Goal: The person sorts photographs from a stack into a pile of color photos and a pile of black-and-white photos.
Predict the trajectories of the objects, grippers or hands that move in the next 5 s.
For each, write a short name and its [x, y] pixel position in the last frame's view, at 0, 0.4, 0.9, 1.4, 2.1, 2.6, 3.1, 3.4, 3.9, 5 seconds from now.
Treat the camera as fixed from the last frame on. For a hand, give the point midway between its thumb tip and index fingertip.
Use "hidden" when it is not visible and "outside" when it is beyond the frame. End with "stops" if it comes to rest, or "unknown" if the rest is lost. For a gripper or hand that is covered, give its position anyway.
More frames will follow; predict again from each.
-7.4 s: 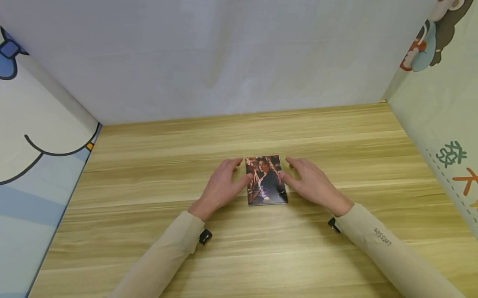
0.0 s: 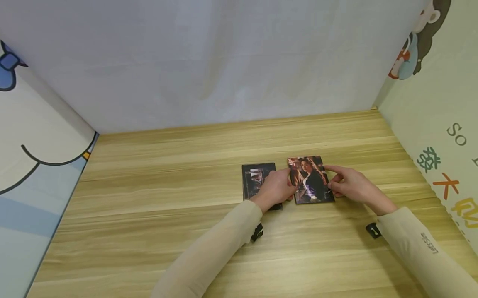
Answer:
left hand: [287, 176] [286, 177] [287, 178] [287, 171] [266, 169] [252, 173] [244, 180] [242, 180] [239, 180] [241, 186]
right hand: [318, 174] [318, 175] [317, 175] [314, 169] [297, 169] [285, 171] [281, 177] [277, 176] [274, 177] [272, 180]

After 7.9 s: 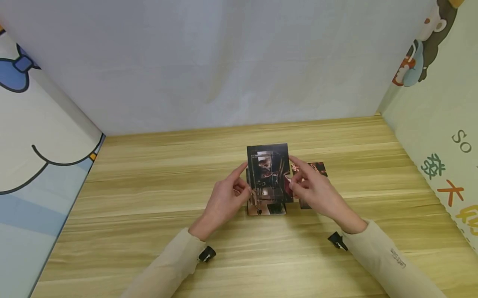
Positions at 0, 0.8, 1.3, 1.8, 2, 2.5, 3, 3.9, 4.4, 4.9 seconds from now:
dark photo of a vintage car: [270, 174] [280, 172] [289, 172] [299, 171] [303, 171] [312, 172] [317, 176] stops
left hand: [244, 174] [253, 172] [261, 173] [271, 171] [275, 171] [283, 172] [289, 176] stops
right hand: [284, 169] [294, 167] [302, 167] [312, 165] [316, 165] [325, 166] [330, 168] [332, 169] [330, 170] [327, 171]

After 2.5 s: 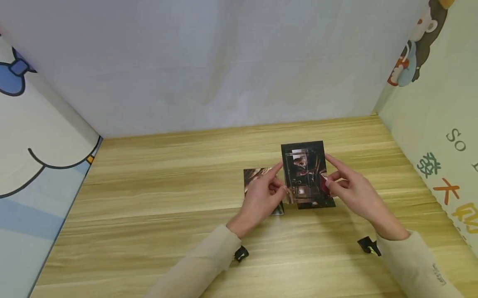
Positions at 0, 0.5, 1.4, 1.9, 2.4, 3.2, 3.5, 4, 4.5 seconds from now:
dark photo of a vintage car: [306, 172] [312, 176] [314, 177] [315, 177] [313, 179] [313, 182] stops
left hand: [278, 173] [284, 176] [287, 177] [287, 176] [287, 177] [289, 181] stops
right hand: [319, 166] [325, 167] [327, 169] [325, 170] [322, 171] [320, 173] stops

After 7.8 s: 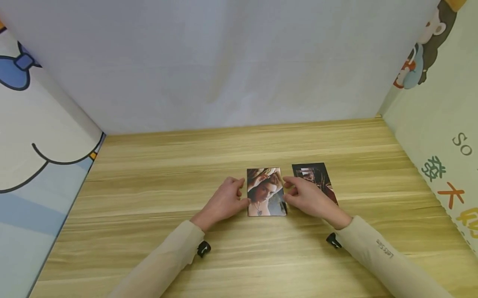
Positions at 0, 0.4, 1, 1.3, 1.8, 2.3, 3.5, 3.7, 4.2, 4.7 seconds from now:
color close-up photo of a woman with a necklace: [266, 192] [266, 192] [267, 191] [266, 189] [265, 184] [266, 182] [271, 175] [272, 175] [276, 174] [285, 173]
left hand: [243, 187] [244, 188] [247, 188] [246, 187] [245, 183] [245, 180] [249, 176] [250, 177] [254, 176] [261, 175]
right hand: [278, 184] [277, 184] [277, 184] [278, 182] [279, 179] [280, 175] [285, 168] [286, 168] [290, 167] [298, 166]

